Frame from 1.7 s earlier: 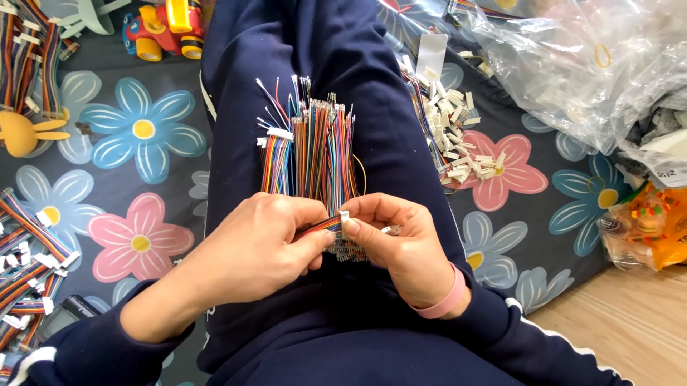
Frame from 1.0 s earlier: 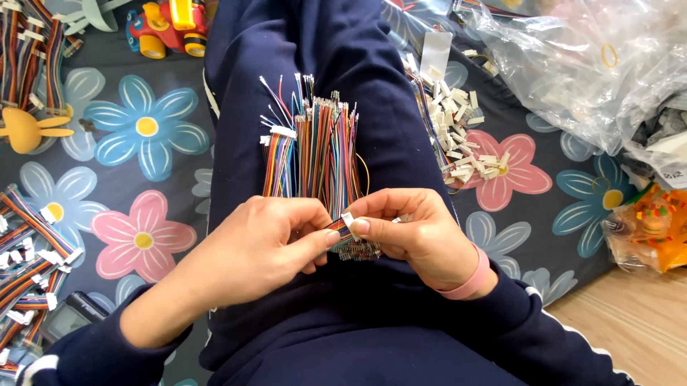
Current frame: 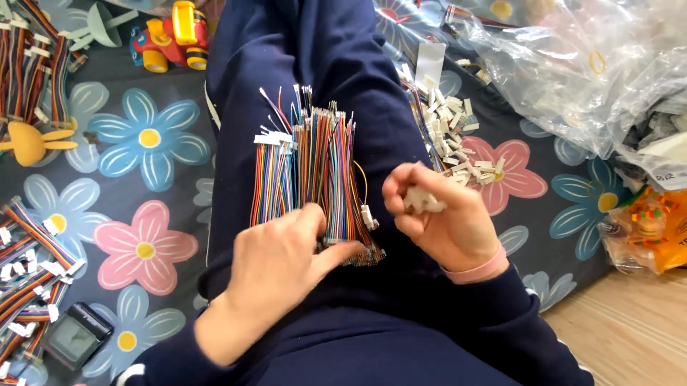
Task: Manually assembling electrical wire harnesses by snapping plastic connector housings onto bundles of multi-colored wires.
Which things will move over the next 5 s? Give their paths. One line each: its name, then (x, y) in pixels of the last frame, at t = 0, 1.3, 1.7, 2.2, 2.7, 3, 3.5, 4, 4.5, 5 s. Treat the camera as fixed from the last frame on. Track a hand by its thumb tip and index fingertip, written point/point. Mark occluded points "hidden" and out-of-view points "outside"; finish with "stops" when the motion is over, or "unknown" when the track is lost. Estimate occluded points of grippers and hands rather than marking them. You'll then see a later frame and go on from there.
rainbow wire harness: hidden (361, 146) (318, 186) (330, 265) (332, 253) (322, 264) (324, 270) (308, 246) (306, 270) (302, 268)
handful of white connector housings: (422, 200) (406, 243) (388, 263) (401, 233) (416, 196) (412, 223) (407, 241) (384, 204) (380, 207) (385, 222)
left hand: (354, 243)/(312, 240) (373, 224)/(394, 211) (291, 120)/(319, 110) (366, 219)/(384, 217) (366, 226)/(373, 232) (357, 218)/(372, 222) (361, 225)/(375, 226) (341, 211)/(357, 207) (346, 249)/(358, 257) (345, 246)/(359, 252)
right hand: (421, 171)/(401, 177) (370, 246)/(362, 258) (351, 276)/(334, 274) (378, 196)/(359, 200) (372, 193)/(361, 201) (375, 188)/(356, 205) (376, 189)/(359, 203) (394, 186)/(352, 164) (369, 202)/(347, 170) (367, 233)/(350, 218)

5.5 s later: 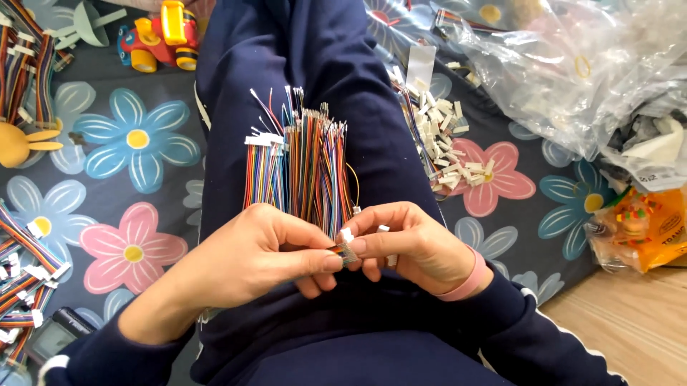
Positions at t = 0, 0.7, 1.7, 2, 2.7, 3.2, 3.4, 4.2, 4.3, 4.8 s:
rainbow wire harness: (284, 277) (268, 282) (269, 281) (271, 278) (272, 277) (277, 269) (276, 271) (264, 276) stops
handful of white connector housings: (385, 236) (387, 229) (381, 233) (380, 232) (377, 233) (377, 237) (372, 241) (382, 234) stops
left hand: (331, 261)/(338, 276) (325, 263)/(327, 278) (321, 262)/(323, 274) (320, 262)/(321, 277) (318, 260)/(320, 276) (315, 257)/(319, 275) (315, 259)/(313, 281) (311, 244)/(310, 268) (312, 246)/(311, 268) (309, 241)/(307, 264)
right hand: (361, 246)/(348, 240) (360, 246)/(342, 237) (347, 248)/(336, 241) (349, 246)/(339, 241) (344, 247)/(334, 241) (344, 248)/(337, 241) (338, 253)/(336, 248) (348, 249)/(342, 241) stops

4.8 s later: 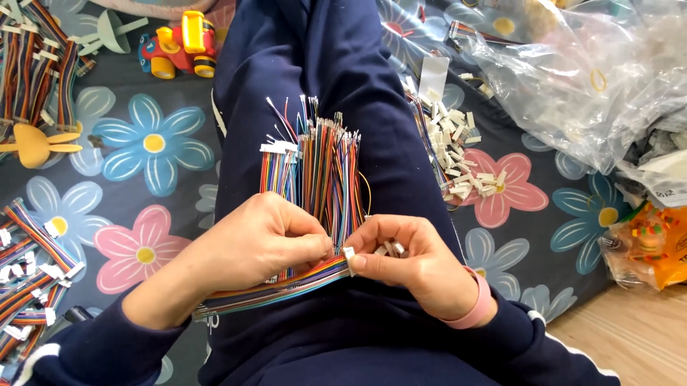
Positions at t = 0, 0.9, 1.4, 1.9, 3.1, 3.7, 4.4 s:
rainbow wire harness: (279, 289) (336, 253) (333, 255) (326, 244) (256, 181) stops
rainbow wire harness: hidden hidden hidden hidden (353, 190) (332, 173) (318, 222)
handful of white connector housings: (391, 249) (399, 242) (389, 248) (392, 241) (403, 260) (394, 257) hidden
left hand: (322, 251)/(319, 274) (329, 263)/(323, 270) (332, 263)/(318, 274) (334, 254)/(324, 269) (355, 214)/(361, 215) (357, 230)/(374, 220) (302, 167)/(323, 160)
right hand: (357, 262)/(352, 255) (362, 253)/(355, 246) (357, 258)/(351, 251) (357, 245)/(347, 232) (394, 229)/(368, 247) (359, 255)/(361, 268) (365, 281)/(344, 281)

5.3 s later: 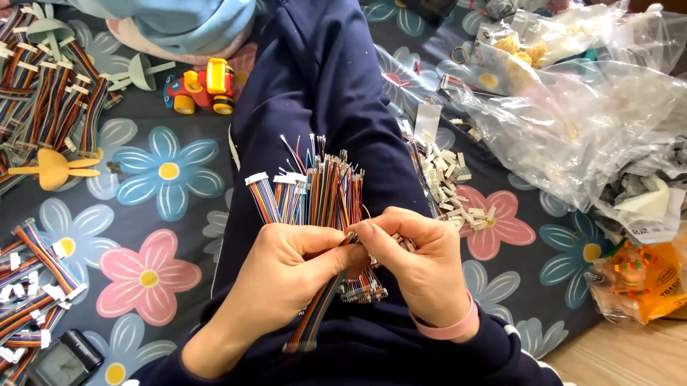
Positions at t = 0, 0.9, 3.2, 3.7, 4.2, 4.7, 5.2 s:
rainbow wire harness: (321, 295) (336, 258) (348, 213) (345, 252) (340, 323) (275, 311) (274, 308)
left hand: (357, 254)/(360, 268) (352, 248)/(358, 250) unknown
right hand: (364, 234)/(355, 238) (364, 234)/(358, 236) (357, 205)/(344, 195) unknown

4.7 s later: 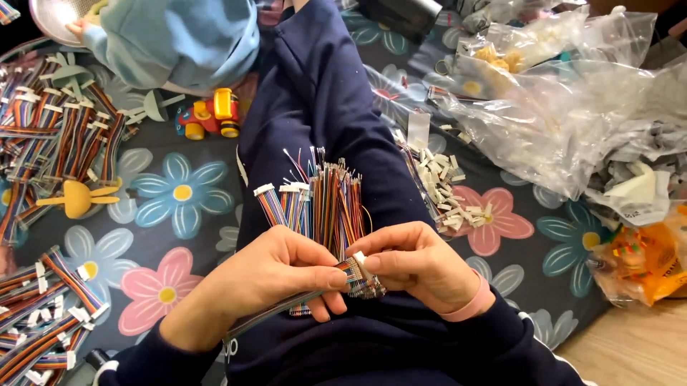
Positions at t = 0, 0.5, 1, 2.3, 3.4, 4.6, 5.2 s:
rainbow wire harness: (301, 298) (296, 302) (296, 303) (336, 274) (290, 241) (290, 241) hidden
bunch of rainbow harnesses with white connectors: (291, 212) (291, 212) (291, 212) (291, 212) (291, 212) (291, 212) (307, 236)
handful of white connector housings: hidden hidden (402, 258) (386, 268) hidden hidden hidden
left hand: (339, 280)/(344, 293) (345, 277)/(351, 288) (348, 282)/(352, 294) (342, 279)/(341, 300) (284, 224)/(268, 192) (244, 235)/(248, 239) (327, 272)/(284, 196)
right hand: (374, 264)/(355, 254) (376, 265)/(357, 255) (374, 267)/(359, 257) (360, 273)/(356, 266) (378, 241)/(378, 254) (400, 238)/(402, 253) (389, 253)/(387, 268)

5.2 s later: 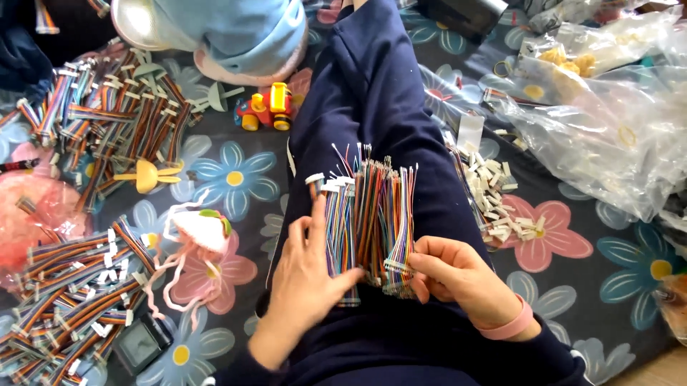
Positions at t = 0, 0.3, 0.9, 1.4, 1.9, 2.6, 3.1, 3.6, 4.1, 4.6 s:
rainbow wire harness: (403, 223) (421, 211) (442, 175) (410, 176) (361, 207) (366, 190) (354, 213) (359, 290) (356, 292) (368, 256)
bunch of rainbow harnesses with white connectors: (335, 236) (312, 237) (272, 212) (65, 102) (123, 123) stops
left hand: (354, 273)/(314, 196) (311, 261)/(291, 204) (275, 239)/(274, 221) (97, 132)/(58, 118) (378, 249)/(401, 243) (379, 217)/(396, 217) (336, 166)/(355, 167) (391, 248)/(403, 252) (389, 254)/(401, 250) (380, 244)/(392, 246)
right hand: (418, 259)/(415, 273) (431, 250)/(429, 262) (429, 231)/(424, 235) (420, 233)/(413, 226) (404, 264)/(381, 273) (386, 258)/(392, 277) (383, 281)/(379, 292) (396, 226)/(381, 236) (394, 228)/(380, 241) (395, 225)/(381, 231)

